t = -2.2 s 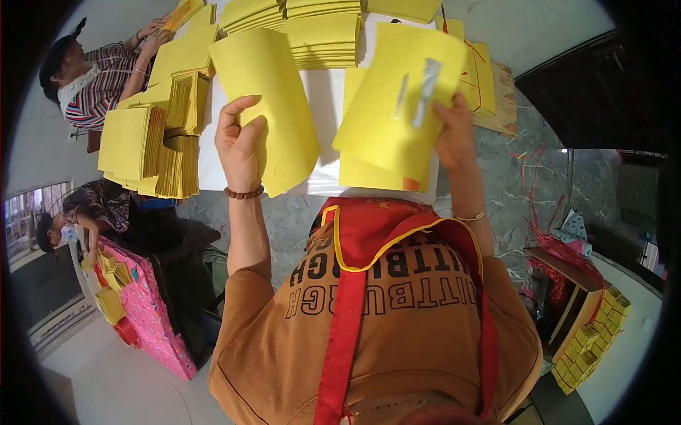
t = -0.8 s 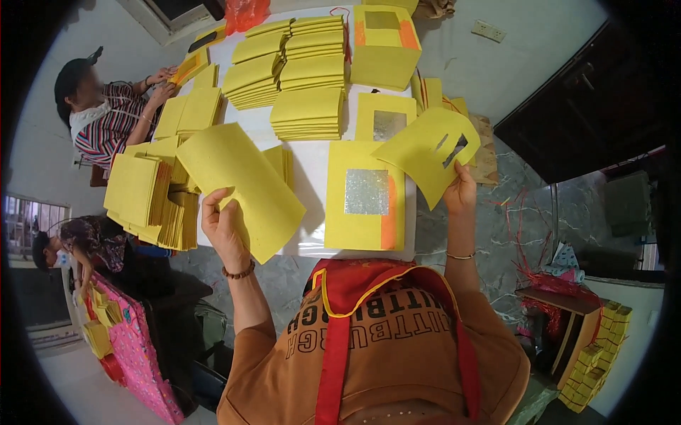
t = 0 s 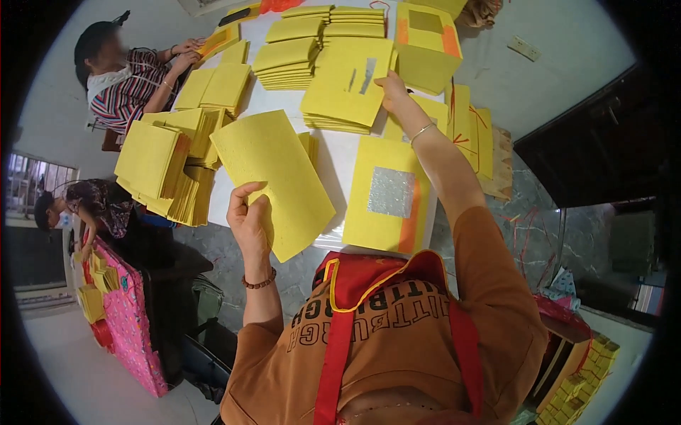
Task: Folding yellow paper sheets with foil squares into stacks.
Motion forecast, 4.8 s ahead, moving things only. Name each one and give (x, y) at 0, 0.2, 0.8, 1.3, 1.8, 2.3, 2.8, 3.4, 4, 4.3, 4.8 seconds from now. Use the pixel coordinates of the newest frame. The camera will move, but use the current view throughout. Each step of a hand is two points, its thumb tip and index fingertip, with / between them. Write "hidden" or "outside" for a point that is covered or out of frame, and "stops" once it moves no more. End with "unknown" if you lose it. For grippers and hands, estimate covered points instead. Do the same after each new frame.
bunch of yellow sheets with orange stripe: (273, 181) (264, 191) (291, 157) (321, 168) (416, 165) (518, 190) (504, 204) (493, 205) stops
left hand: (262, 197)/(257, 183) (260, 201)/(254, 189) (291, 171)/(289, 157) (317, 182)/(302, 147) (418, 219)/(435, 184) (413, 256)/(429, 236) (419, 237)/(430, 215) (418, 221)/(416, 214) (379, 198)/(380, 187) (375, 253)/(388, 213) (375, 247)/(387, 213)
right hand: (371, 76)/(370, 64) (370, 79)/(367, 71) (397, 105)/(392, 98) (434, 194)/(434, 178) (432, 208)/(421, 184) (549, 205)/(545, 189) (532, 218)/(528, 204) (522, 217)/(518, 205) unknown

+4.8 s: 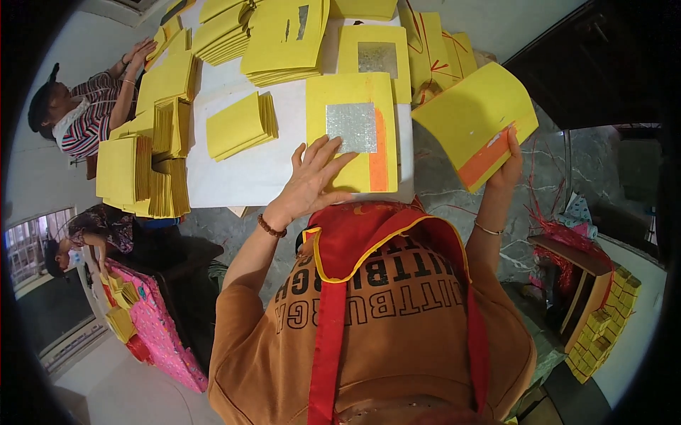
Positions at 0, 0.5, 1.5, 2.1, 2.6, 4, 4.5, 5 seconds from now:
bunch of yellow sheets with orange stripe: (477, 122) (423, 127) (336, 139) (336, 139) (335, 138) (336, 143) (324, 139) (337, 151)
yellow sheet with silver foil square: (377, 58) (377, 58) (377, 58) (377, 58) (377, 58) (376, 47) (384, 93) (326, 130)
left hand: (349, 191)/(353, 152) (351, 117)/(358, 100) (317, 155)/(307, 128) (317, 156)/(308, 131) (317, 154)/(306, 129) (319, 160)/(307, 123) (319, 159)/(317, 132) (293, 146)/(309, 138)
right hand: (512, 130)/(504, 117) (467, 116)/(448, 104) (414, 85)/(418, 81) (393, 86)/(406, 73) (394, 92)/(401, 75) (399, 72)/(396, 63) (416, 82)/(420, 59) (374, 163)/(365, 142)

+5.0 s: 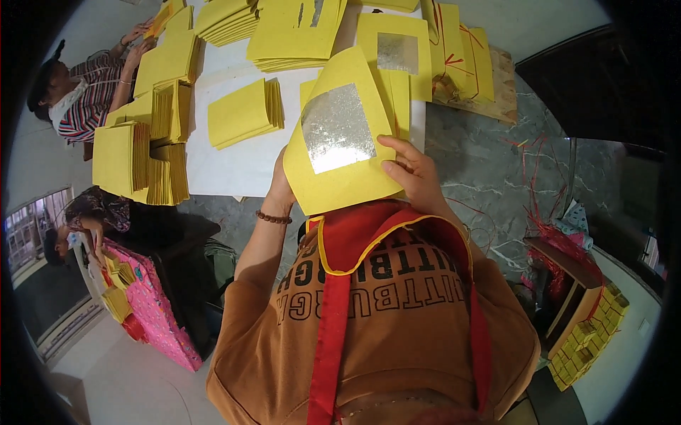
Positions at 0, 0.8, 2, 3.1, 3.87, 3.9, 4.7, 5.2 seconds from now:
yellow sheet with silver foil square: (338, 130) (350, 141) hidden hidden hidden hidden hidden hidden
yellow sheet with silver foil square: (397, 53) (397, 53) (397, 49) (349, 99) (348, 136) stops
left hand: (300, 141)/(317, 132) (315, 139)/(324, 132) unknown
right hand: (385, 168)/(378, 145) (432, 92)/(438, 81) (422, 70)/(428, 70) (401, 122)/(395, 113) (426, 109)/(425, 103) (435, 94)/(436, 86) (413, 67)/(436, 59) (413, 67)/(437, 58)

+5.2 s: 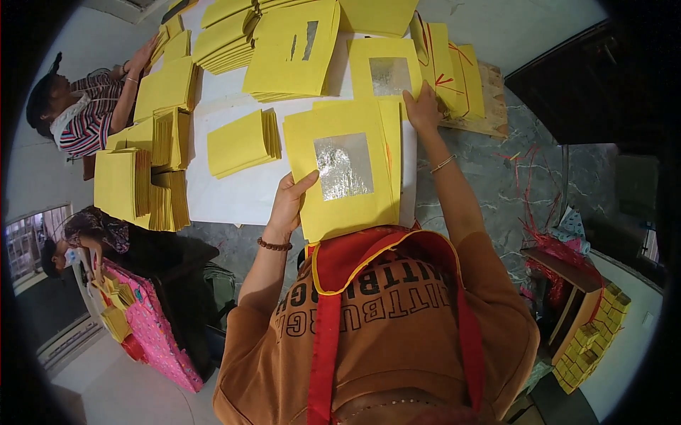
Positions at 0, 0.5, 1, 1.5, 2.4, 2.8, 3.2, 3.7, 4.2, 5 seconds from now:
bunch of yellow sheets with orange stripe: (342, 170) (342, 171) (342, 171) (342, 170) (343, 170) (342, 172) (227, 150) (356, 171) (363, 166) (368, 164)
yellow sheet with silver foil square: (343, 167) (343, 167) (344, 167) (343, 166) (344, 165) (343, 166) (225, 143) hidden hidden hidden
yellow sheet with silver foil square: (389, 76) (389, 76) (389, 76) (389, 76) (381, 62) (421, 41) (383, 131) (357, 178) (365, 178) (363, 183)
left hand: (314, 174)/(322, 167) (314, 174)/(321, 166) (315, 174)/(322, 167) (315, 174)/(321, 167) (315, 174)/(321, 167) (315, 175)/(322, 167) (201, 169)/(201, 150) (326, 168)/(332, 161) (340, 169)/(336, 147) (316, 167)/(312, 139)
right hand: (404, 93)/(427, 82) (415, 92)/(422, 80) (418, 91)/(426, 82) (419, 91)/(424, 82) (414, 79)/(419, 80) (463, 61)/(459, 46) (428, 137)/(420, 122) (408, 173)/(402, 157) (400, 173)/(391, 163) (389, 188)/(379, 177)

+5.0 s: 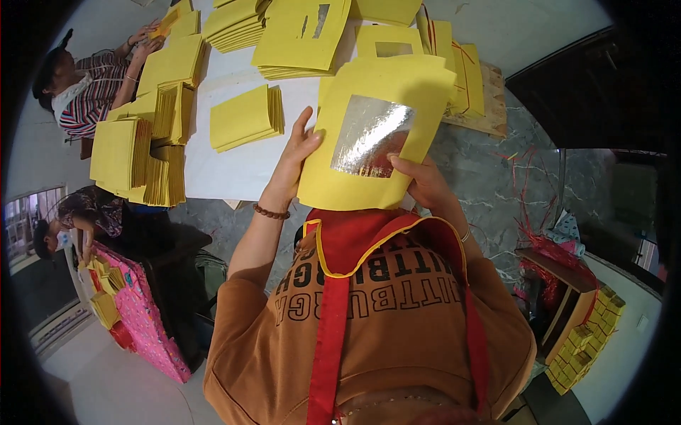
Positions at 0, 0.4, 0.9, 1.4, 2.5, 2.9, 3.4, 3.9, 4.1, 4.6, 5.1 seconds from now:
bunch of yellow sheets with orange stripe: (372, 135) (374, 135) (369, 121) (367, 119) (361, 109) (362, 96) (371, 146) (368, 179) (372, 160) (367, 145) (362, 144)
yellow sheet with silver foil square: (372, 136) (374, 136) (363, 125) (363, 127) (361, 112) (364, 96) (377, 144) (369, 165) hidden hidden hidden
left hand: (321, 135)/(318, 111) (326, 154)/(331, 123) (319, 128)/(346, 91) (318, 146)/(295, 84) (316, 130)/(320, 121) (332, 134)/(335, 119) (330, 165)/(352, 147) (340, 196)/(350, 177) (343, 175)/(341, 164) (337, 152)/(334, 149) (334, 146)/(328, 131)
right hand: (393, 159)/(383, 149) (398, 158)/(393, 145) (425, 120)/(424, 90) (426, 125)/(430, 105) (406, 129)/(404, 114) (403, 119)/(396, 102) (403, 149)/(395, 146) (399, 189)/(394, 174) (396, 176)/(393, 170) (395, 159)/(403, 138) (394, 154)/(399, 136)

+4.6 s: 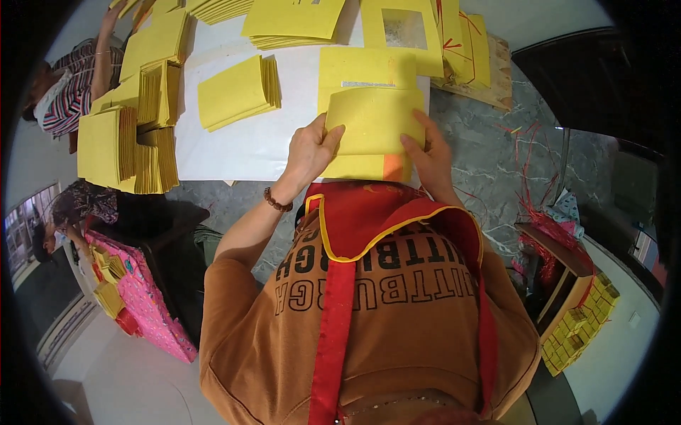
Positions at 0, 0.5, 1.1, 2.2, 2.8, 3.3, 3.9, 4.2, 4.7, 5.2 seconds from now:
bunch of yellow sheets with orange stripe: (375, 121) (369, 119) (370, 119) (370, 117) (210, 84) (234, 89) stops
left hand: (341, 128)/(337, 124) (338, 122)/(331, 105) (390, 161)/(397, 121) (371, 145)/(386, 121) (209, 108)/(215, 83) (240, 114)/(246, 93) stops
right hand: (405, 137)/(413, 114) (403, 130)/(409, 111) (401, 137)/(418, 112) (424, 138)/(413, 125) (420, 142)/(426, 125) (421, 142)/(425, 127) (417, 145)/(422, 131) (414, 145)/(417, 132) stops

